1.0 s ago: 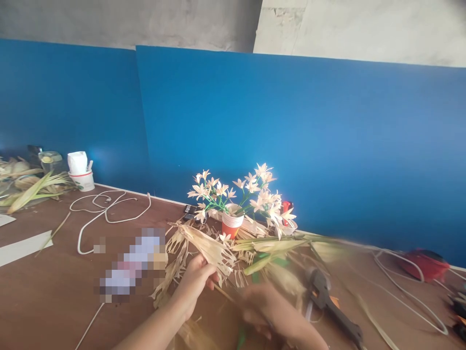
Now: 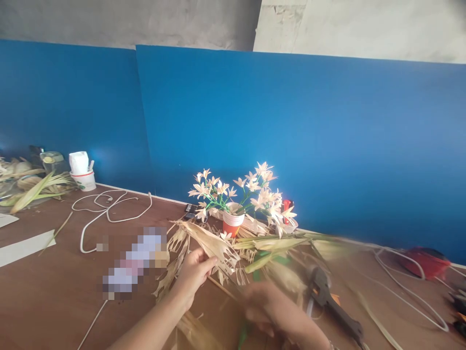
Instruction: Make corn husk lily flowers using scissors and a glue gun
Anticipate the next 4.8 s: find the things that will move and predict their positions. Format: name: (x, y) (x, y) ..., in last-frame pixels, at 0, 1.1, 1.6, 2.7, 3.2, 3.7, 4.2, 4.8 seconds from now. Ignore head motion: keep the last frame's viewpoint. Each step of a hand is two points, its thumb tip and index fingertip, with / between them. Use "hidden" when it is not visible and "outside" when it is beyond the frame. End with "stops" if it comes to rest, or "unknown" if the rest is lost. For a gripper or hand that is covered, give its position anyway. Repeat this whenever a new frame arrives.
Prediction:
pale dried corn husk: (209, 244) (211, 245) (210, 245) (201, 247) (200, 247) (205, 252) (208, 239) (212, 242)
right hand: (243, 317)/(246, 312) (243, 322)/(245, 314) (240, 313)/(245, 312) (235, 301)/(238, 304) (232, 300)/(239, 307) (235, 307)/(242, 310) (239, 305)/(245, 310) (244, 317)/(244, 312)

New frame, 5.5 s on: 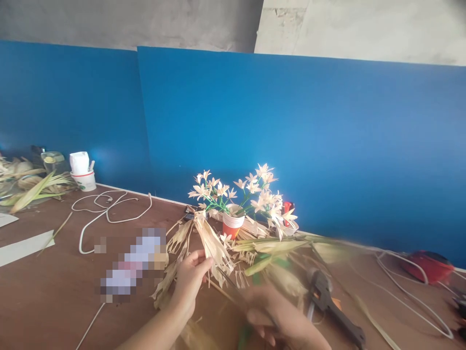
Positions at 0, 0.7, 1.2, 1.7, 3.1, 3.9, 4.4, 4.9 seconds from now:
pale dried corn husk: (211, 243) (208, 242) (212, 246) (217, 249) (211, 241) (187, 245) (181, 245) (202, 259)
dark metal scissors: (242, 299) (242, 296) (242, 300) (242, 302) (248, 328) (226, 336) stops
left hand: (215, 258)/(213, 256) (213, 257)/(211, 256) (215, 260)/(214, 258) (219, 265)/(218, 264) (212, 254)/(209, 249) (197, 260)/(190, 265) (195, 257)/(190, 262) (205, 260)/(209, 274)
right hand: (244, 317)/(242, 312) (245, 317)/(243, 312) (244, 320)/(243, 318) (243, 320)/(241, 317) (255, 339)/(242, 328) (236, 290)/(228, 297) (246, 276)/(241, 280) (266, 275)/(261, 283)

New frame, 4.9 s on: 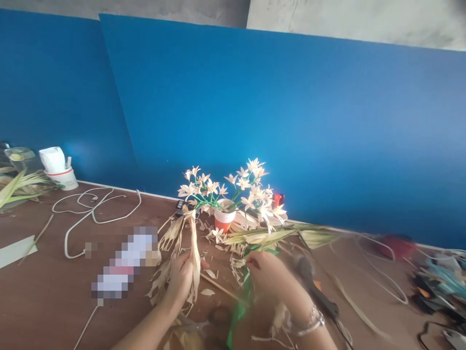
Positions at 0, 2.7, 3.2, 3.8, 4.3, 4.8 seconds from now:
pale dried corn husk: (194, 255) (166, 246) (173, 255) (167, 254) (166, 254) (172, 247)
dark metal scissors: (218, 324) (204, 292) (209, 286) (198, 265) (199, 261) (210, 264)
left hand: (197, 256)/(202, 269) (180, 238)/(177, 234) (189, 244)/(192, 259) (185, 243)/(187, 260) (190, 244)/(186, 261) (193, 248)/(189, 247)
right hand: (256, 265)/(251, 272) (203, 314)/(200, 305) (201, 302)/(203, 293) (186, 284)/(195, 276) (187, 269)/(197, 266) (200, 279)/(205, 276)

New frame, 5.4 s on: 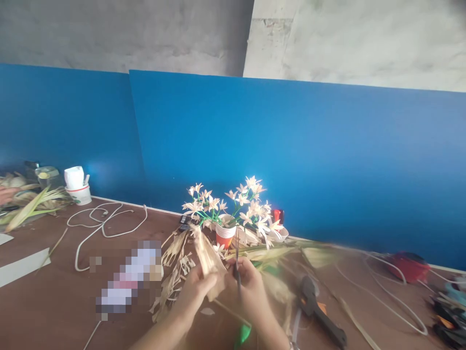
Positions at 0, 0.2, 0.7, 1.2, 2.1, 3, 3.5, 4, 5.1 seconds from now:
pale dried corn husk: (208, 260) (210, 254) (206, 243) (206, 243) (199, 242) (202, 242) (207, 241) stops
dark metal scissors: (237, 264) (239, 263) (230, 272) (230, 270) (230, 271) (231, 271) (233, 273) stops
left hand: (222, 272)/(221, 270) (226, 258)/(223, 255) (222, 241)/(220, 242) (222, 242)/(220, 246) (217, 239)/(215, 249) (215, 236)/(216, 242) (220, 239)/(218, 241) stops
right hand: (223, 273)/(226, 267) (225, 271)/(230, 265) (226, 293)/(221, 284) (225, 285)/(223, 283) (224, 283)/(224, 286) (222, 290)/(228, 287) (231, 291)/(233, 294) (235, 294)/(236, 295) (235, 299)/(237, 298)

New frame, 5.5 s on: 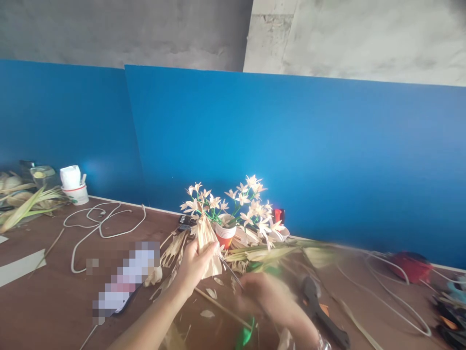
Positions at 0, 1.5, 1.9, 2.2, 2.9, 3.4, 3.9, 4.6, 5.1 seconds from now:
pale dried corn husk: (208, 243) (207, 243) (206, 241) (205, 241) (203, 246) (201, 248) (197, 252) stops
left hand: (220, 241)/(218, 243) (221, 243)/(218, 246) (219, 241)/(216, 243) (218, 241)/(214, 247) (215, 241)/(212, 246) (215, 240)/(213, 243) (211, 242)/(211, 246) (211, 243)/(211, 251) (210, 247)/(211, 254)
right hand: (239, 304)/(238, 302) (240, 305)/(238, 306) (240, 305)/(238, 305) (238, 304)/(237, 303) (235, 300)/(235, 303) (235, 299)/(234, 301) (228, 300)/(227, 302) (226, 298)/(226, 301) (224, 300)/(225, 300)

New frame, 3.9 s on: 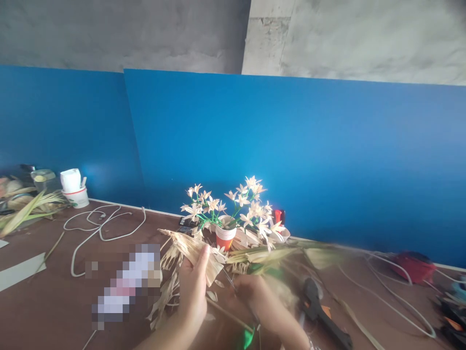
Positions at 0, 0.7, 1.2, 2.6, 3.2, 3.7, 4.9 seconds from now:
pale dried corn husk: (197, 254) (196, 256) (198, 256) (215, 258) (214, 257) (195, 259) (193, 258)
dark metal scissors: (232, 283) (232, 283) (232, 284) (247, 287) (247, 285) (240, 289) (231, 284)
left hand: (211, 244)/(211, 248) (210, 245)/(211, 252) (210, 249)/(212, 256) (228, 254)/(225, 252) (230, 254)/(227, 253) (211, 251)/(212, 260) (209, 249)/(210, 254)
right hand: (228, 302)/(227, 304) (227, 300)/(227, 303) (224, 302)/(225, 303) (256, 314)/(255, 311) (255, 313)/(254, 307) (243, 322)/(242, 317) (228, 289)/(228, 301)

